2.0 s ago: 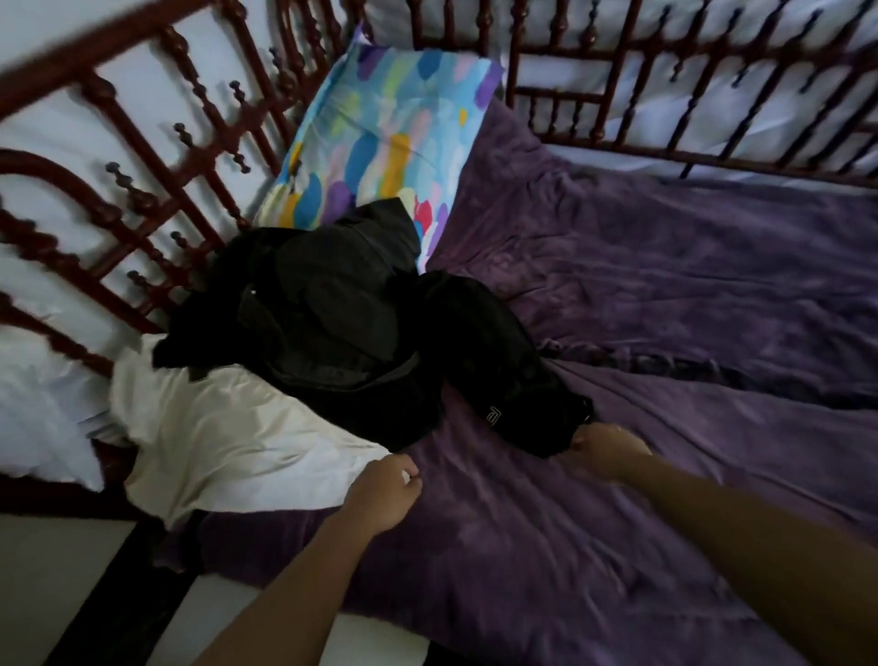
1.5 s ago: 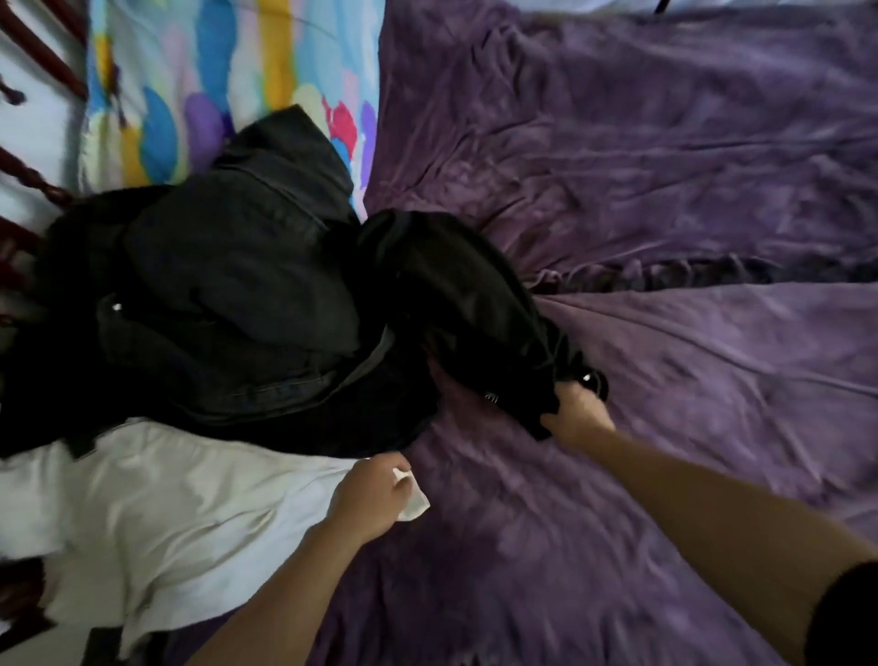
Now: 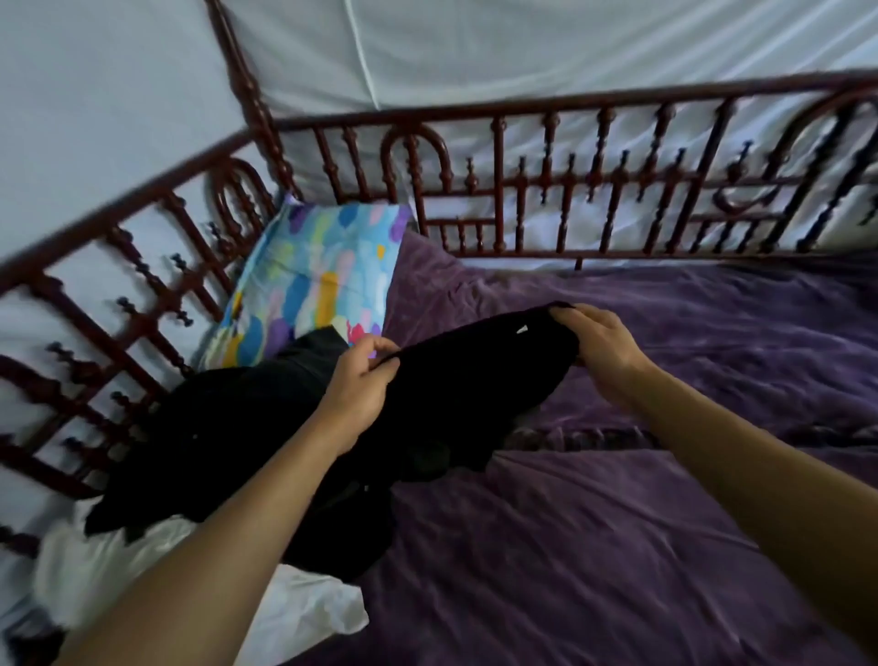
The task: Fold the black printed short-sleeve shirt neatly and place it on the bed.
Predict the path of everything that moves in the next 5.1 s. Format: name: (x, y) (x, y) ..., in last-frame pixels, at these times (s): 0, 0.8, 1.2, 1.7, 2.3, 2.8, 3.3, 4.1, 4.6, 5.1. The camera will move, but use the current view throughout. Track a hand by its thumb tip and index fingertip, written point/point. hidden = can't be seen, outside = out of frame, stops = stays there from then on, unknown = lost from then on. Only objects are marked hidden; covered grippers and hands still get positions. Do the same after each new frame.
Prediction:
black printed shirt: (460, 391) outside outside outside (525, 592) (453, 508) (455, 488) (433, 535) (848, 663) (850, 662)
left hand: (407, 354)/(405, 354) outside/(550, 623) (533, 520)/(567, 586) (464, 447)/(498, 447) (366, 453)/(373, 440) (434, 370)/(423, 381) (408, 309)/(331, 297) (443, 295)/(415, 298) (859, 455)/(856, 450) (815, 530)/(809, 523)
right hand: (549, 313)/(542, 327) (557, 409)/(595, 480) unknown

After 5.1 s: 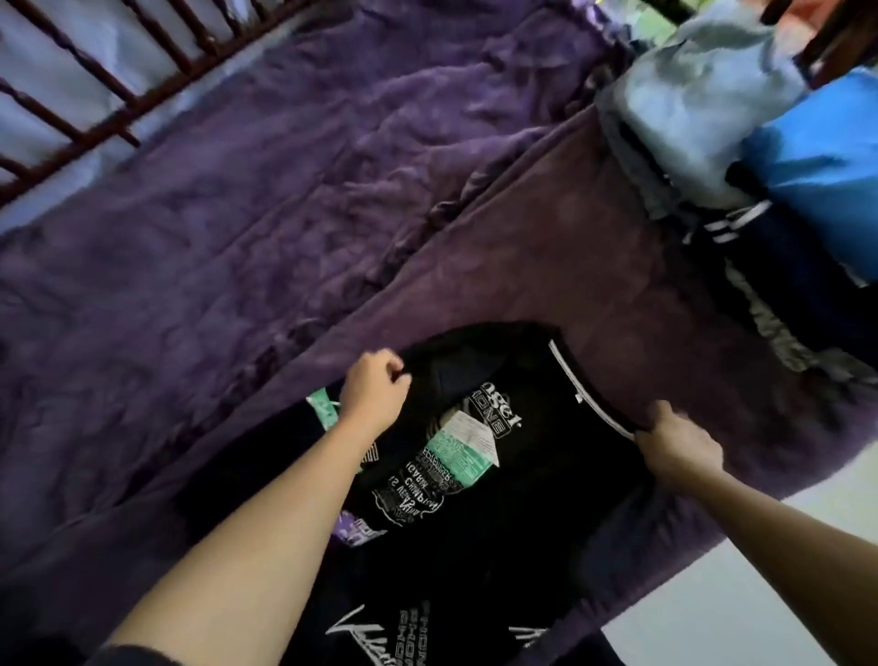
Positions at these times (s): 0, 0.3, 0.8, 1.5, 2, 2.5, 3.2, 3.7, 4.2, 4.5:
black printed shirt: (453, 508) (421, 500) (414, 460) (422, 453) (421, 506) (411, 523) (400, 513) (404, 505) (406, 494) (416, 525)
left hand: (408, 381)/(402, 376) (320, 504)/(281, 478) (241, 424)/(237, 413) (329, 615)/(289, 634) outside outside outside (288, 645)/(274, 628) outside outside
right hand: (639, 432)/(651, 418) (483, 382)/(466, 352) (425, 282)/(434, 277) (457, 536)/(438, 497) (551, 644)/(541, 591) (569, 610)/(580, 607) (553, 580)/(555, 577) (527, 558)/(527, 518) (548, 573)/(521, 529) (585, 588)/(576, 577)

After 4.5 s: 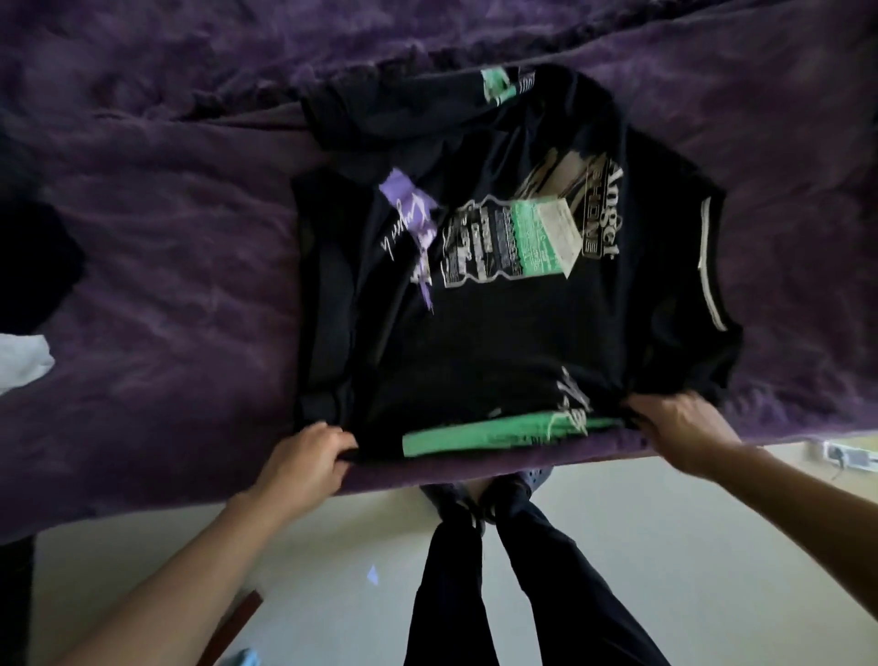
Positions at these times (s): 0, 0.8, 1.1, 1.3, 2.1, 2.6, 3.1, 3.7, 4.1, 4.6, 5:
black printed shirt: (501, 275) (507, 194) (496, 202) (498, 182) (515, 229) (510, 230) (497, 231) (434, 213) (436, 233) (439, 233) (360, 203)
left hand: (347, 454)/(362, 439) (326, 175)/(316, 169) (378, 193)/(354, 159) (349, 101)/(288, 90) (309, 323)/(323, 301) (372, 272)/(351, 253) (543, 255)/(559, 232) (373, 244)/(386, 236) (465, 297)/(463, 249) (473, 287)/(466, 247) (312, 257)/(332, 242)
right hand: (638, 411)/(625, 403) (610, 105)/(618, 98) (558, 188)/(552, 157) (563, 91)/(578, 71) (627, 266)/(614, 258) (548, 214)/(546, 179) (663, 185)/(682, 180) (440, 210)/(448, 196) (486, 196)/(476, 170) (532, 191)/(544, 195) (361, 194)/(398, 114)

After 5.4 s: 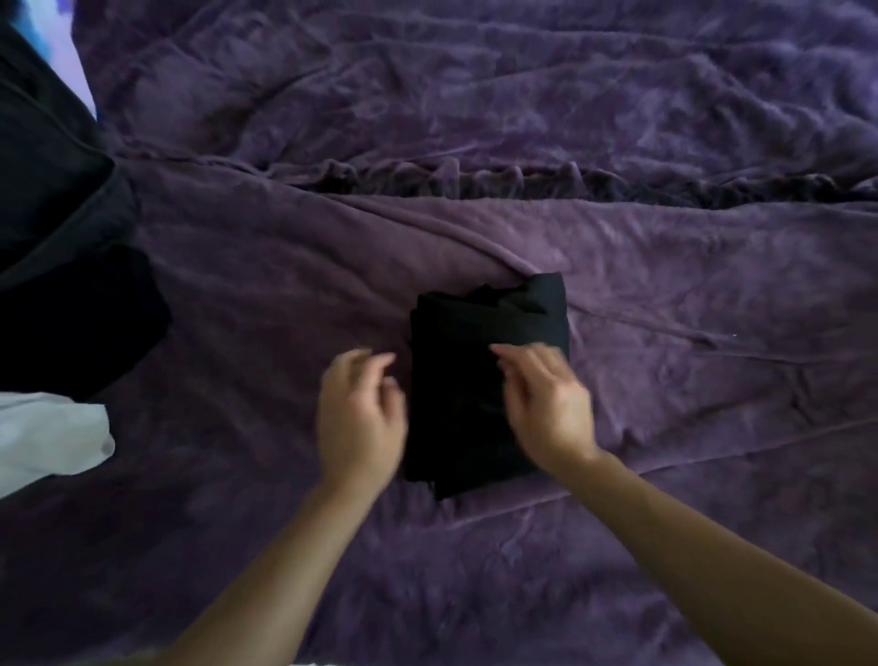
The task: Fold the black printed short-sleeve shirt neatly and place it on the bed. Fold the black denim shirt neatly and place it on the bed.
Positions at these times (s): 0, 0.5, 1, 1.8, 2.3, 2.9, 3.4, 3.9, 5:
black printed shirt: (483, 384) (481, 395) (486, 429) outside hidden outside outside outside hidden
left hand: (384, 383)/(388, 360) (479, 353)/(466, 308) (477, 403)/(448, 342) outside unknown
right hand: (510, 370)/(497, 338) (491, 366)/(506, 319) (499, 401)/(495, 315) outside unknown

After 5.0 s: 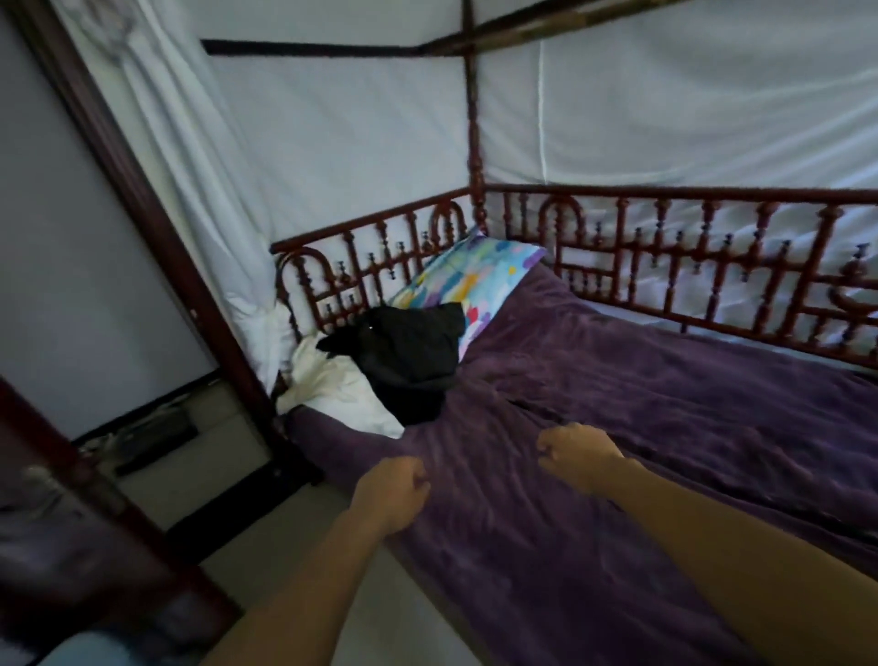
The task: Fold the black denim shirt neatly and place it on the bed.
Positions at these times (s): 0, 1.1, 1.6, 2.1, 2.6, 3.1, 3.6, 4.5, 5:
black denim shirt: (409, 357) (409, 357) (409, 357) (401, 355) (391, 335) (382, 292) (415, 413) (418, 431) (434, 451)
left hand: (429, 479)/(424, 476) (272, 362)/(272, 366) (312, 356)/(314, 361) (347, 339)/(354, 328) (356, 294)/(354, 292) (328, 242)/(324, 241) (339, 362)/(342, 360) (352, 367)/(355, 366) (376, 370)/(381, 367)
right hand: (538, 455)/(538, 446) (348, 368)/(352, 367) (370, 359)/(379, 356) (378, 347)/(379, 352) (379, 327)/(379, 318) (389, 229)/(388, 227) (396, 427)/(423, 433) (416, 408)/(426, 409) (413, 368)/(436, 356)

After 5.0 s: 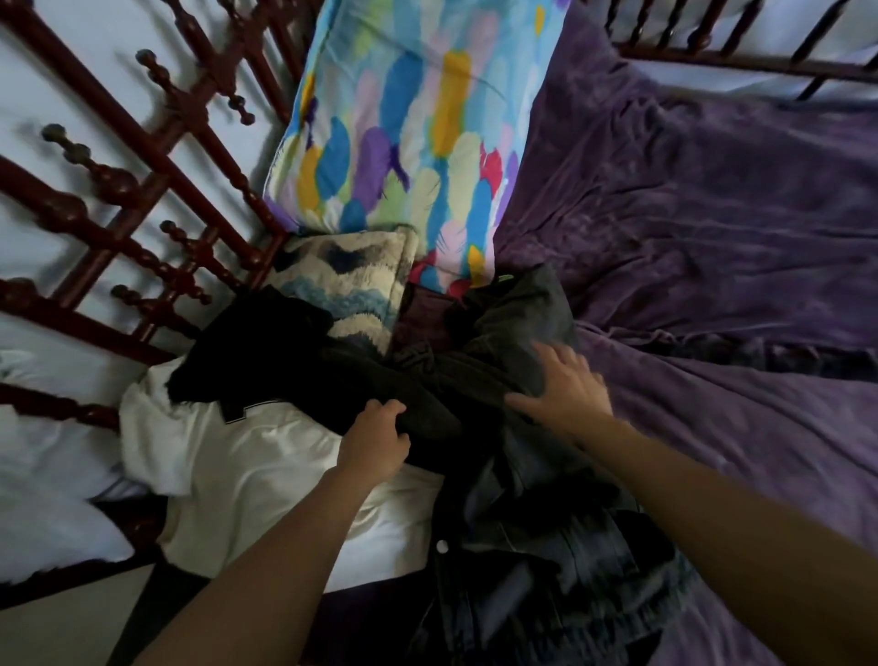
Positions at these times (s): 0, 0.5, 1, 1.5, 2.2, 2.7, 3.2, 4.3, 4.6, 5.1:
black denim shirt: (528, 481) (528, 481) (528, 481) (559, 491) (603, 486) outside hidden outside outside outside
left hand: (407, 430)/(403, 403) (444, 407)/(449, 377) (486, 419)/(490, 409) (544, 373)/(554, 368) (638, 352)/(632, 301) (624, 504)/(642, 285) unknown
right hand: (508, 400)/(532, 340) (670, 470)/(656, 459) (618, 346)/(660, 327) (680, 457)/(679, 462) (826, 395)/(838, 397) unknown

